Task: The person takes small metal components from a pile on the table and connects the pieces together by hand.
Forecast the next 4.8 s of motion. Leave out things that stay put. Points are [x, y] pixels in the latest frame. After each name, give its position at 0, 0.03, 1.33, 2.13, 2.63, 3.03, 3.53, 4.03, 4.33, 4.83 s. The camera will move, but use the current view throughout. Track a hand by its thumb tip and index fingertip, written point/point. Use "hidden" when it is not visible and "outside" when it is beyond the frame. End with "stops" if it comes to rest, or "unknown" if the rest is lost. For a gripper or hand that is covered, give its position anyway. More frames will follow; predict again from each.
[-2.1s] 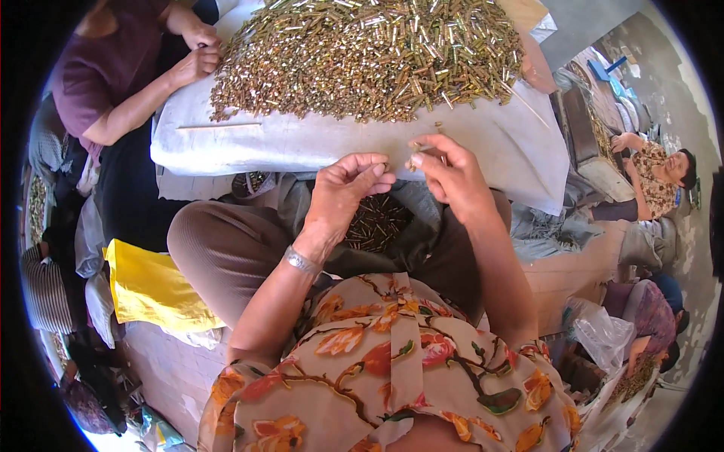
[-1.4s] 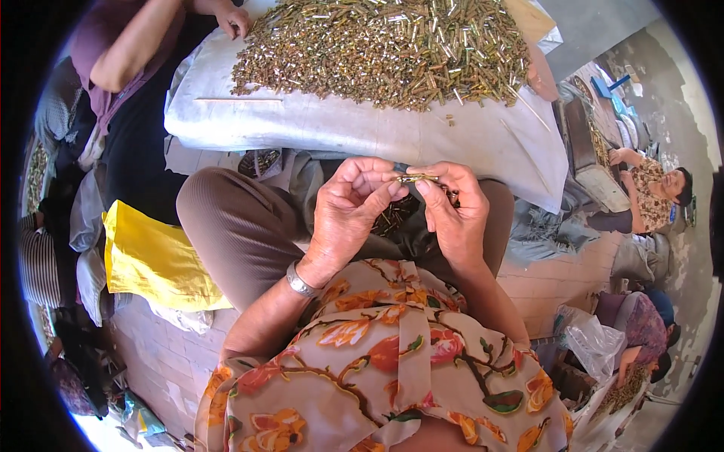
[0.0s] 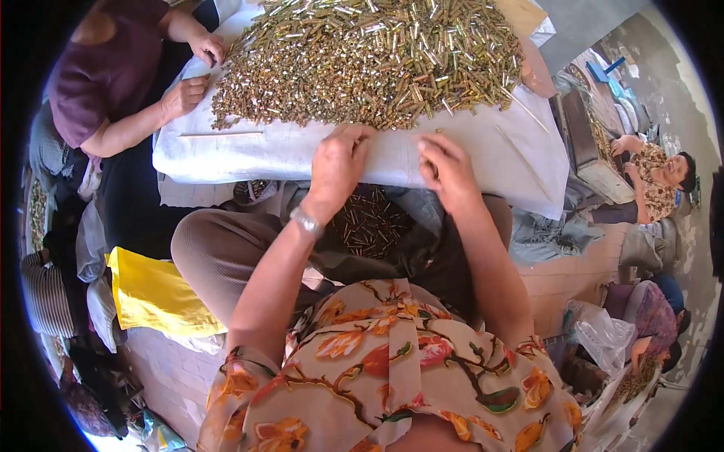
brass metal tube: hidden hidden [392, 229] [389, 232] [385, 250] [383, 238] [375, 237] hidden hidden hidden
left hand: [371, 151]/[372, 144] [368, 139]/[368, 133] [374, 232]/[378, 219] [375, 237]/[378, 228] [368, 244]/[378, 237] [363, 235]/[373, 233] [360, 234]/[378, 215] [364, 168]/[358, 153] [355, 140]/[349, 131] [354, 134]/[349, 130]
right hand: [422, 146]/[415, 147] [420, 134]/[415, 133] [407, 236]/[401, 224] [405, 238]/[400, 224] [405, 244]/[395, 238] [400, 238]/[388, 234] [389, 233]/[376, 234] [415, 168]/[408, 159] [419, 63]/[421, 50] [369, 69]/[374, 53]

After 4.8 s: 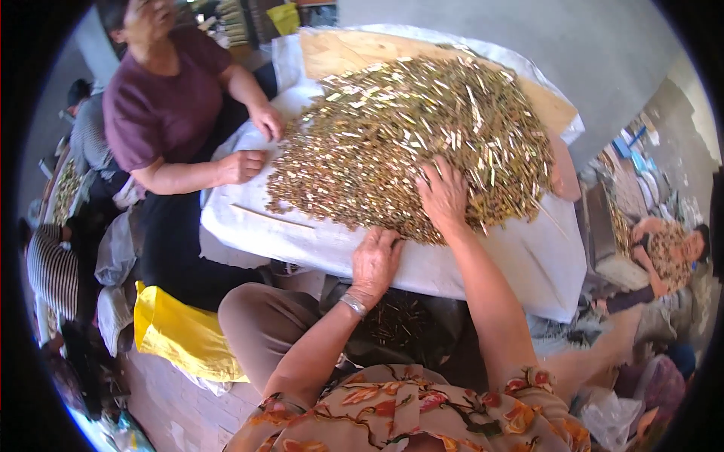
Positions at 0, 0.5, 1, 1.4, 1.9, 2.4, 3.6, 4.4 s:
brass metal tube: hidden hidden hidden hidden [445, 321] [440, 332] [423, 380] hidden
left hand: [400, 243]/[396, 239] [401, 247]/[398, 241] [393, 240]/[393, 233] [395, 263]/[397, 255] [436, 323]/[442, 316] [415, 328]/[423, 321] [420, 385]/[433, 357] [400, 250]/[397, 243]
right hand: [420, 181]/[426, 165] [420, 222]/[424, 210] [441, 203]/[444, 184] [465, 269]/[450, 267] [456, 309]/[438, 300] [447, 337]/[441, 327] [434, 374]/[424, 372] [456, 261]/[458, 267]

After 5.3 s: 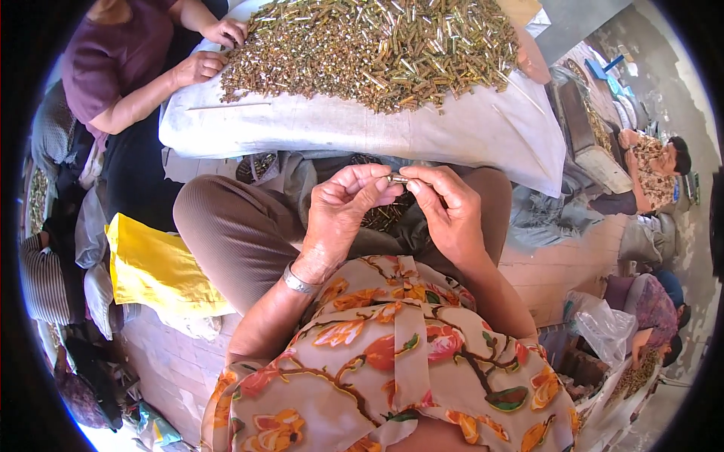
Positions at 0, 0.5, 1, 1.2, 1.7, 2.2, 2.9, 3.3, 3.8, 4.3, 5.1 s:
brass metal tube: [398, 180] [398, 181] [403, 191] [404, 231] [427, 203] hidden hidden hidden hidden hidden hidden
brass metal tube: hidden hidden hidden hidden hidden hidden [404, 171] [397, 181] [398, 182] [400, 207] hidden
left hand: [381, 183]/[387, 172] [381, 187]/[386, 174] [387, 201]/[391, 187] [393, 235]/[404, 219] [397, 186]/[406, 181] [389, 116]/[387, 109] [377, 166]/[384, 162] [378, 182]/[386, 173] [378, 181]/[386, 174] [385, 202]/[387, 199] [366, 109]/[365, 103]
right hand: [416, 183]/[411, 171] [416, 189]/[412, 174] [423, 191]/[415, 178] [419, 227]/[406, 225] [432, 175]/[418, 194] [411, 110]/[406, 99] [418, 176]/[414, 163] [413, 190]/[411, 174] [414, 194]/[409, 175] [415, 206]/[400, 200] [411, 108]/[414, 102]

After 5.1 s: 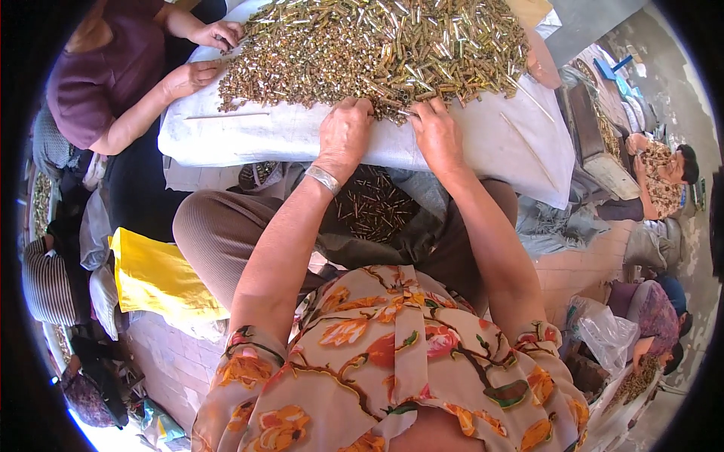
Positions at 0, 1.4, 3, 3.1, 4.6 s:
brass metal tube: [407, 113] [407, 204] [379, 213] [380, 213] hidden
left hand: [368, 118]/[367, 111] [378, 208]/[377, 193] [360, 209]/[373, 206] [360, 208]/[373, 206] [399, 132]/[399, 125]
right hand: [414, 117]/[417, 111] [409, 210]/[413, 196] [396, 209]/[387, 211] [395, 210]/[387, 210] [417, 118]/[419, 111]

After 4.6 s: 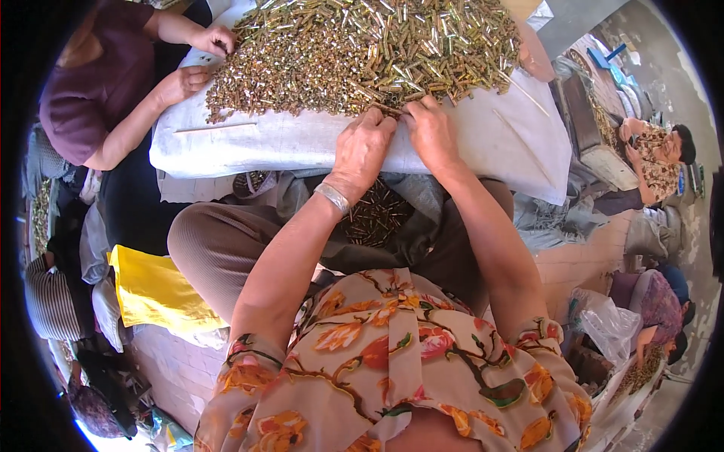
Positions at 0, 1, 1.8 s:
brass metal tube: hidden [394, 203] [388, 218]
left hand: [389, 134]/[390, 127] [374, 206]/[375, 191] [368, 220]/[371, 204]
right hand: [408, 118]/[410, 111] [410, 210]/[405, 195] [406, 225]/[397, 209]

